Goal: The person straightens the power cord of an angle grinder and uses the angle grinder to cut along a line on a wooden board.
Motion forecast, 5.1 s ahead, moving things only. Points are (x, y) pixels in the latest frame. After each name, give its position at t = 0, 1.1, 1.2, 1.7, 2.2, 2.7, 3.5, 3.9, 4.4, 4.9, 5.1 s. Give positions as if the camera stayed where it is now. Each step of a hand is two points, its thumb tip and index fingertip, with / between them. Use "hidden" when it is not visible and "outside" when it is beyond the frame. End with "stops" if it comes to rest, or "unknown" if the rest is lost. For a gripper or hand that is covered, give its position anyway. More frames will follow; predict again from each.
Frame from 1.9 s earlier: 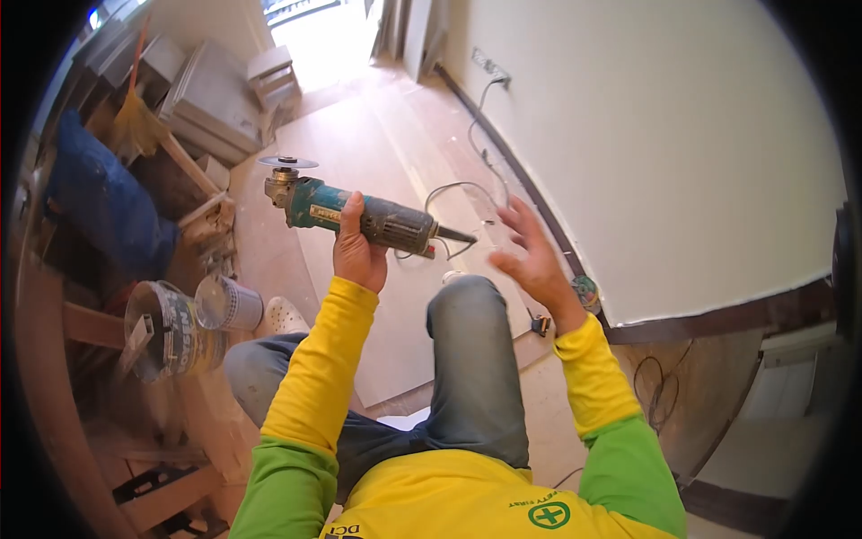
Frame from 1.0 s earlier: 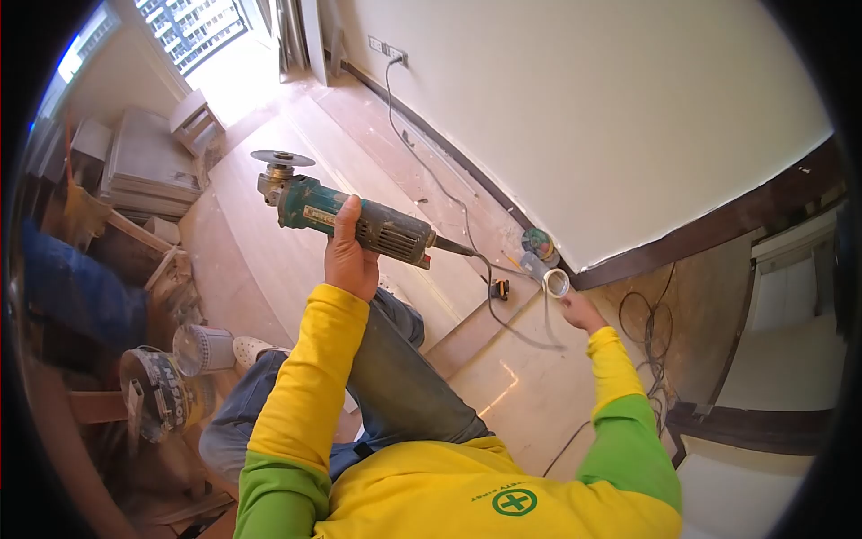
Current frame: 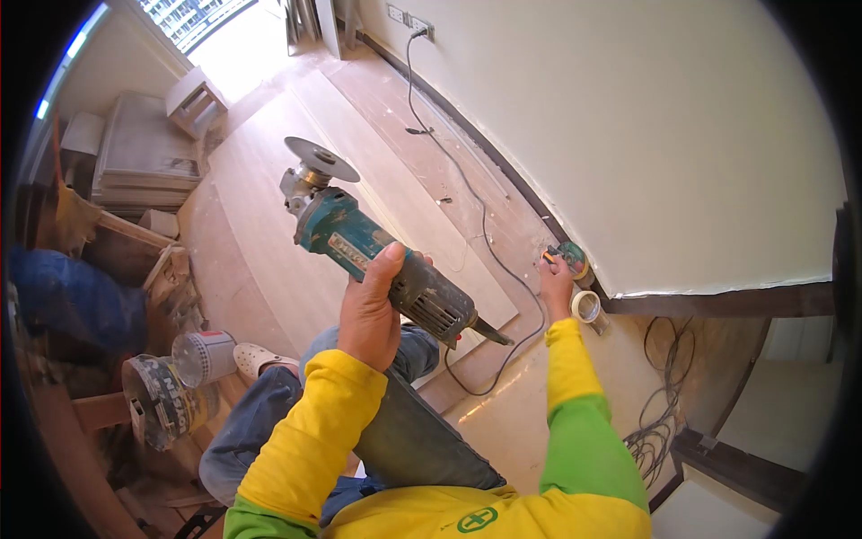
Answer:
teal angle grinder: (370, 252) (458, 66) (437, 74) (356, 185) (352, 194) (351, 195) (351, 194) (350, 195) (352, 198) stops
black power cord: (477, 393) (559, 290) (534, 292) (507, 246) (518, 257) stops
left hand: (389, 247)/(400, 249) (299, 355)/(279, 300) (223, 359)/(209, 326) (204, 447)/(193, 441) (204, 441)/(194, 438) unknown
right hand: (540, 264)/(557, 254) (523, 118)/(504, 61) (484, 122)/(475, 71) (370, 215)/(381, 187) (362, 223)/(373, 200) (363, 224)/(373, 201) (362, 224)/(373, 201) (361, 223)/(372, 202) (362, 227)/(374, 204) (364, 232)/(377, 208) (366, 234)/(379, 210)

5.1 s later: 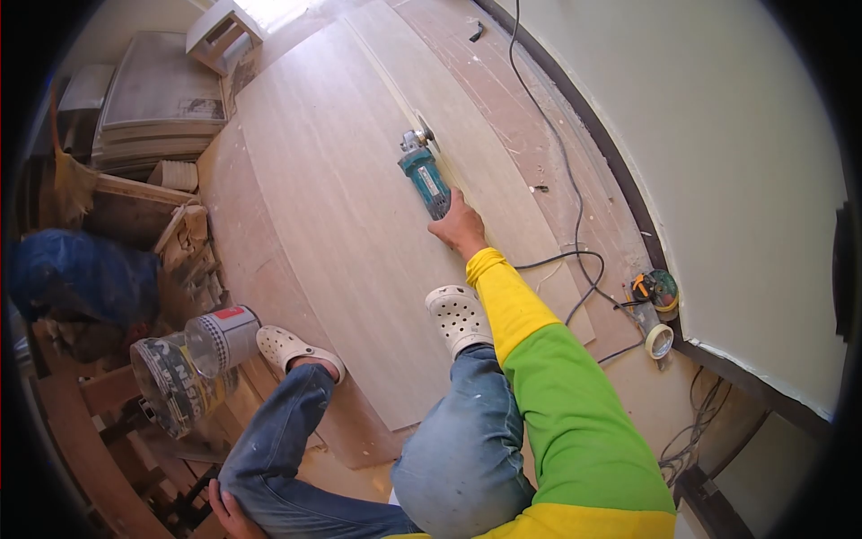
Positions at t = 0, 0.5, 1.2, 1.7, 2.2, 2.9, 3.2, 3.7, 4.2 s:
teal angle grinder: (426, 179) (432, 188) (439, 202) (446, 213) (452, 224) (457, 236) (460, 241) (466, 253) (472, 261)
right hand: (437, 223)/(456, 190) (443, 233)/(462, 200) (450, 248)/(469, 213) unknown

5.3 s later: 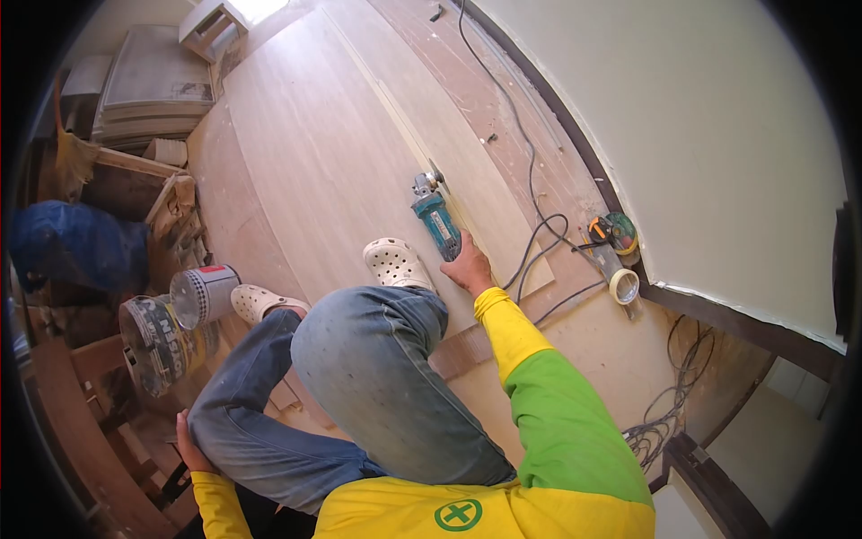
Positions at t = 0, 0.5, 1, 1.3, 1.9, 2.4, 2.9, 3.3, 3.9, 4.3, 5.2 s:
teal angle grinder: hidden (440, 229) (447, 239) (447, 242) (467, 241) (535, 240) (535, 269) (479, 200) (467, 218) (557, 300) (636, 283)
black power cord: (560, 216) (560, 216) (560, 216) (560, 216) (560, 216) (567, 255) (573, 302) (558, 302) (531, 303) (513, 303) (584, 389)
small white stool: hidden hidden hidden hidden (376, 420) (376, 420) (376, 420) (381, 419) (405, 444) (395, 461) hidden
left hand: (175, 416)/(193, 405) (174, 415)/(192, 405) (175, 413)/(195, 407) (177, 415)/(189, 404) (177, 420)/(182, 413) (180, 471)/(182, 459) (286, 443)/(295, 443) (333, 425)/(348, 427) (351, 434)/(365, 432) (327, 441)/(338, 434) (240, 464)/(251, 449)

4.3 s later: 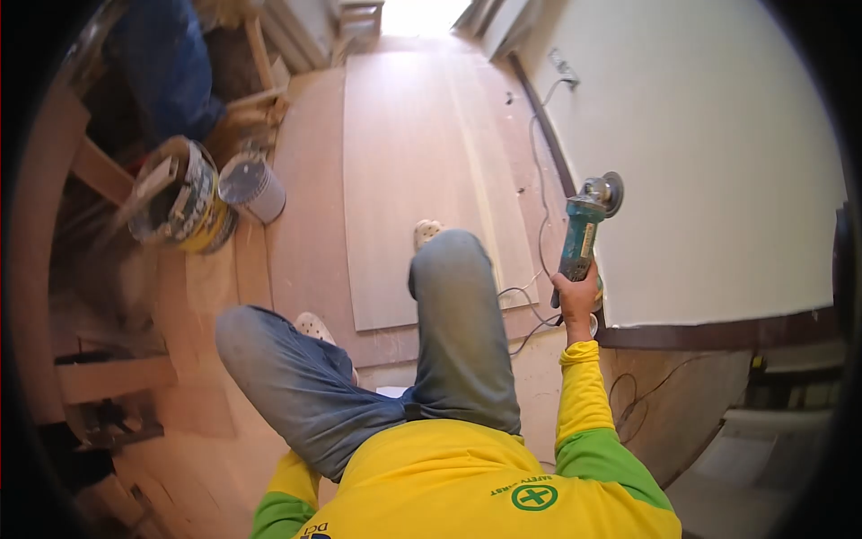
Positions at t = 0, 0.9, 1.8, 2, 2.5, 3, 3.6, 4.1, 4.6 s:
teal angle grinder: (582, 236) (614, 263) (485, 235) (484, 234) (484, 234) (483, 233) (483, 239) (484, 242) (484, 247)
black power cord: (519, 291) (545, 373) (560, 342) stops
small white stool: (391, 392) hidden (461, 364) stops
left hand: (315, 362)/(323, 366) (219, 332)/(235, 330) (245, 319)/(211, 323) (244, 320)/(211, 324) unknown
right hand: (558, 275)/(584, 253) (606, 298)/(629, 277) (481, 263)/(497, 249) (481, 262)/(497, 249) (481, 262)/(496, 248) (481, 262)/(496, 248) (481, 269)/(497, 254) (482, 272)/(497, 257) (482, 276)/(498, 261)

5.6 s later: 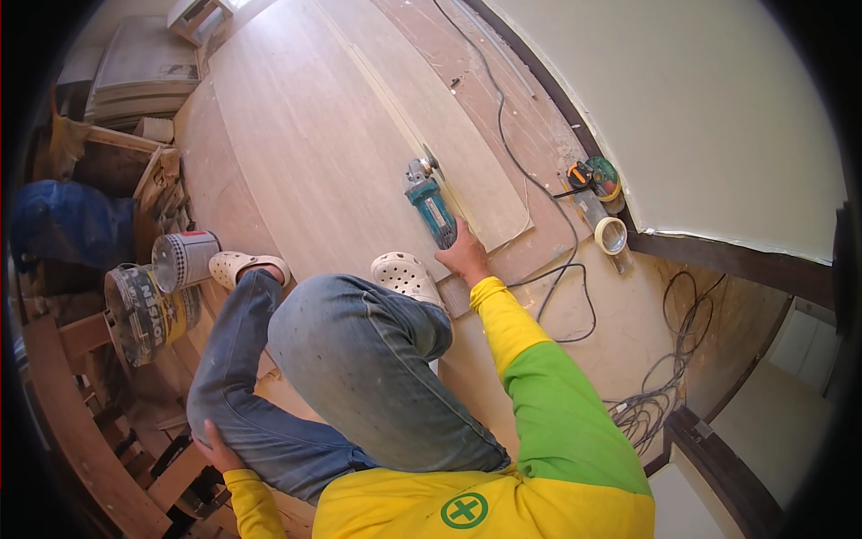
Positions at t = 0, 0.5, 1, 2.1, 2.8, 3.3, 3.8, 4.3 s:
teal angle grinder: (431, 208) (439, 219) (443, 228) (453, 247) (460, 258) (466, 266) (469, 274) (472, 280)
right hand: (441, 249)/(458, 216) (447, 259)/(464, 226) (452, 270)/(469, 235) (461, 287)/(479, 255) (466, 297)/(484, 266) (471, 306)/(489, 275) (476, 315)/(493, 280) (480, 320)/(496, 287)

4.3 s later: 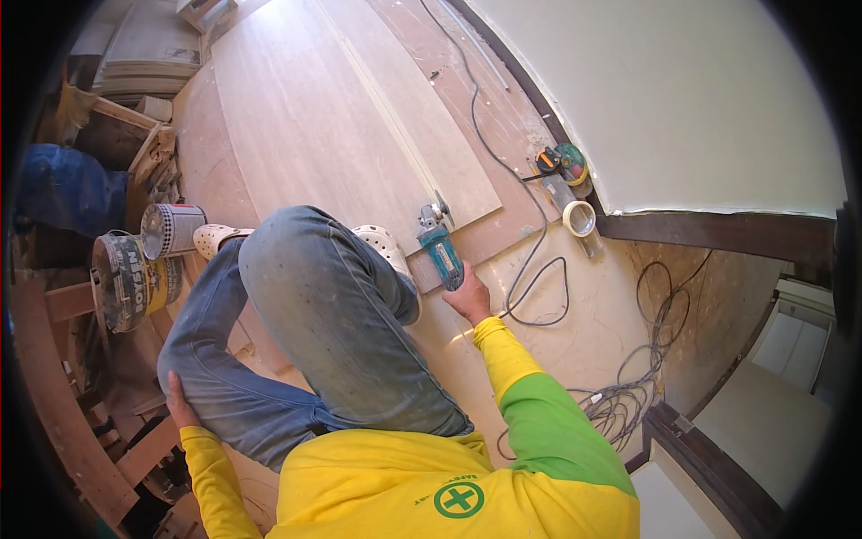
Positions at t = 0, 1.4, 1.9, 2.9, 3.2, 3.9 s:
teal angle grinder: (440, 252) (446, 263) (447, 265) (459, 280) (496, 303) (519, 290)
black power cord: (562, 259) (562, 259) (562, 259) (562, 259) (577, 295) (540, 341)
left hand: (169, 372)/(179, 371) (171, 372)/(174, 373) (170, 372)/(173, 373) (169, 384)/(170, 381) (165, 405)/(164, 398) (281, 397)/(293, 393)
right hand: (447, 291)/(464, 260) (453, 302)/(470, 272) (455, 304)/(471, 274) (466, 321)/(480, 290) (494, 349)/(514, 318) (494, 351)/(529, 317)

